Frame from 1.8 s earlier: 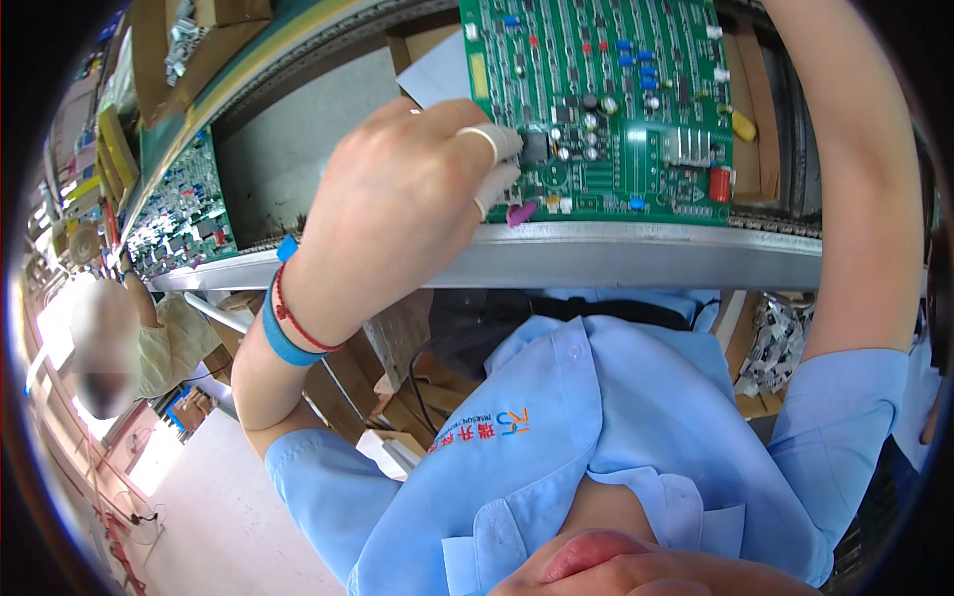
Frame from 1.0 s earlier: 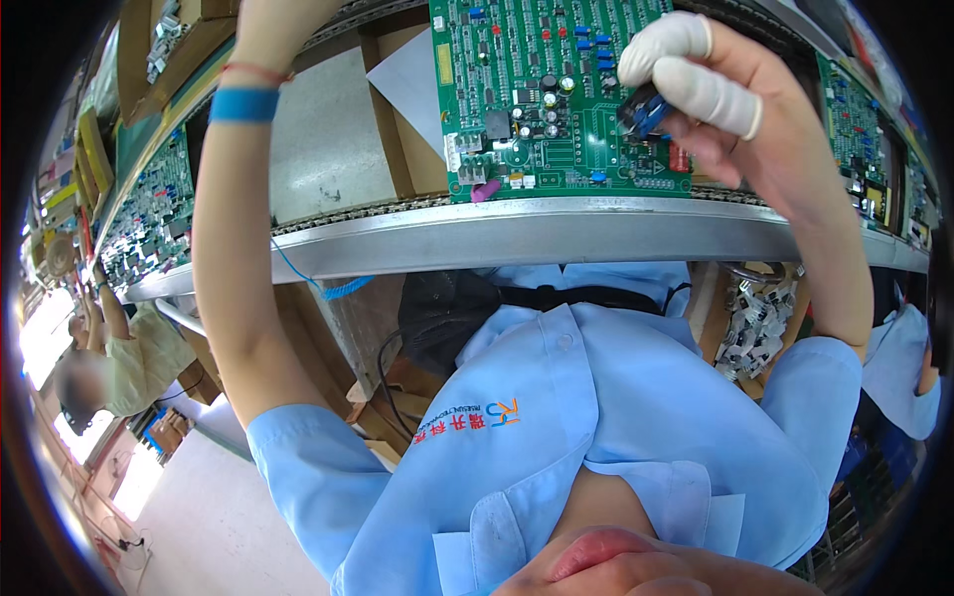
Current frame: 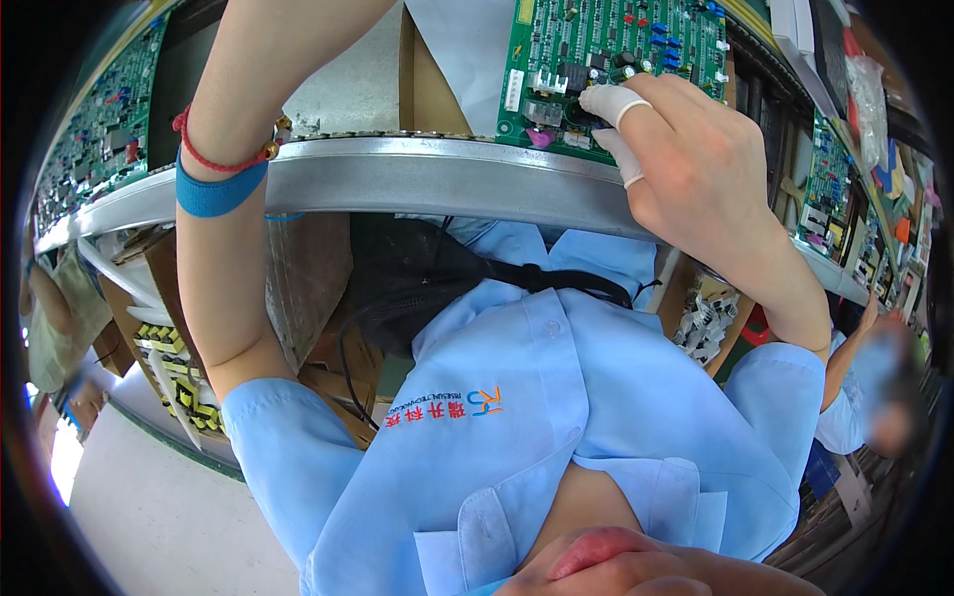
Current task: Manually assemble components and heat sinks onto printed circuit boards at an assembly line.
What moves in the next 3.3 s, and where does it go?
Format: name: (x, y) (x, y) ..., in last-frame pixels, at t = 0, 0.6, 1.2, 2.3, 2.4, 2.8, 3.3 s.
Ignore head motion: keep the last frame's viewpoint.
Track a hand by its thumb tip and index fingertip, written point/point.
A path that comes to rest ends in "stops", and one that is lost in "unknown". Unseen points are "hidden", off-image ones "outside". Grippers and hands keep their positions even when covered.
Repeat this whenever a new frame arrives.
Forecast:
black and blue capacitor: (584, 113) hidden hidden (541, 88) (541, 88) hidden hidden
large finned heat sink: hidden hidden hidden (745, 292) (759, 293) (790, 250) (779, 138)
left hand: outside (557, 73)/(585, 47) (578, 127)/(597, 108) (496, 85)/(517, 46) (495, 76)/(514, 38) (445, 131)/(469, 89) (176, 337)/(165, 339)
right hand: (624, 139)/(610, 105) (727, 158)/(723, 116) (781, 239)/(787, 214) (745, 285)/(751, 279) (763, 298)/(767, 287) (801, 262)/(804, 225) (787, 162)/(773, 114)

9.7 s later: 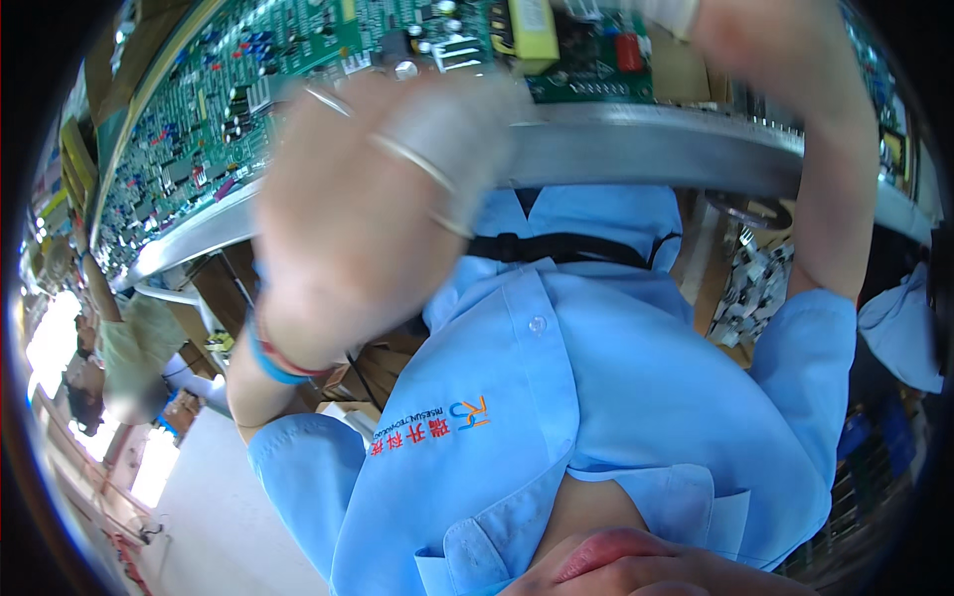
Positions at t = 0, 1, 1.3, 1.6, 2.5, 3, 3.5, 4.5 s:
green circuit board: (499, 27) (440, 18) outside (749, 0) (859, 71) hidden hidden hidden
green circuit board: (291, 74) (291, 74) (291, 74) (276, 62) outside outside stops
left hand: (479, 150)/(507, 93) (532, 187)/(528, 125) (466, 201)/(480, 173) (261, 121)/(240, 96) (447, 18)/outside unknown
right hand: (528, 3)/outside (567, 67)/(550, 9) (749, 72)/(708, 3) (822, 119)/(807, 47) (893, 158)/(886, 96) unknown

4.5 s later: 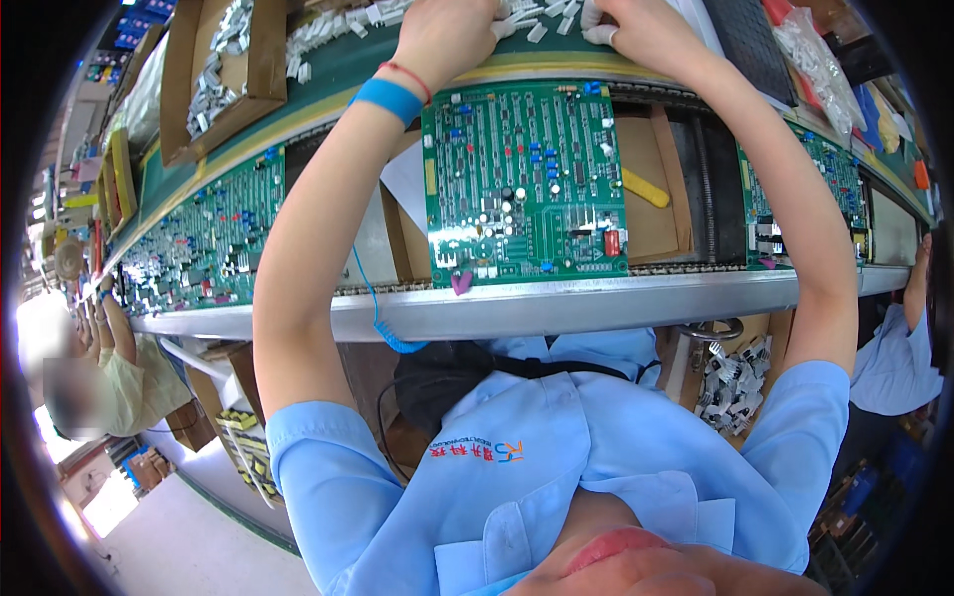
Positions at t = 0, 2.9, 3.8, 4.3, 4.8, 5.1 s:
white plastic connector: (504, 27) (442, 250) (472, 250) stops
white plastic connector: (590, 21) (495, 100) (495, 100) (495, 100) (495, 100) hidden
black square component: hidden (749, 66) (664, 98) (518, 230) (520, 228) (508, 231)
left hand: (514, 31)/(506, 15) (424, 238)/(415, 248) (249, 67)/(255, 57) (255, 58)/(250, 61) unknown
right hand: (599, 35)/(601, 30) (754, 76)/(748, 61) (675, 118)/(671, 72) (534, 238)/(510, 215) (541, 241)/(519, 214) (606, 221)/(575, 184)

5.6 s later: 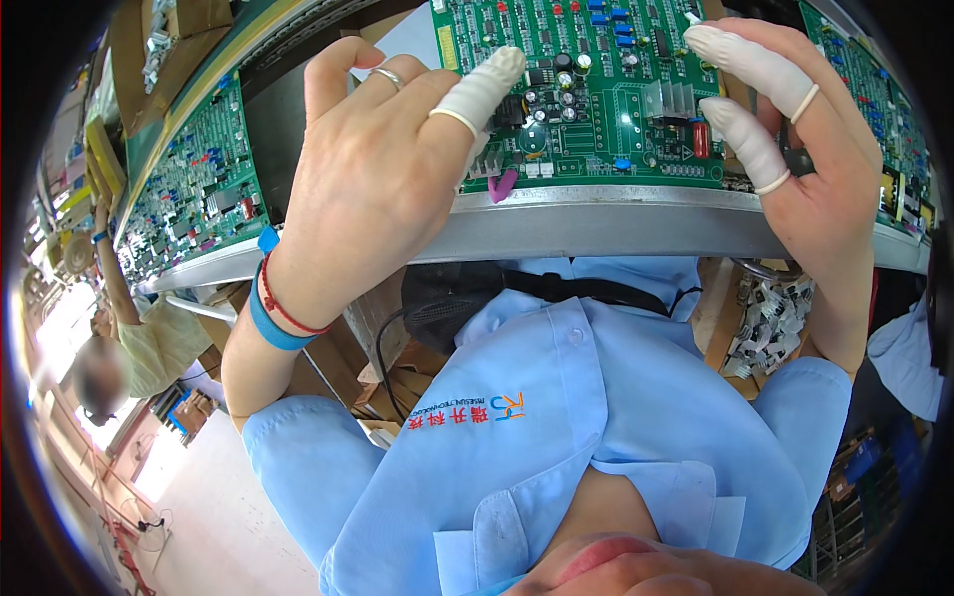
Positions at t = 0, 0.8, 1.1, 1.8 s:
left hand: (460, 131)/(516, 63) (334, 76)/(331, 22) (356, 165)/(349, 114) (261, 349)/(246, 349)
right hand: (732, 105)/(707, 46) (807, 271)/(813, 278) (813, 289)/(820, 275) (805, 206)/(807, 205)

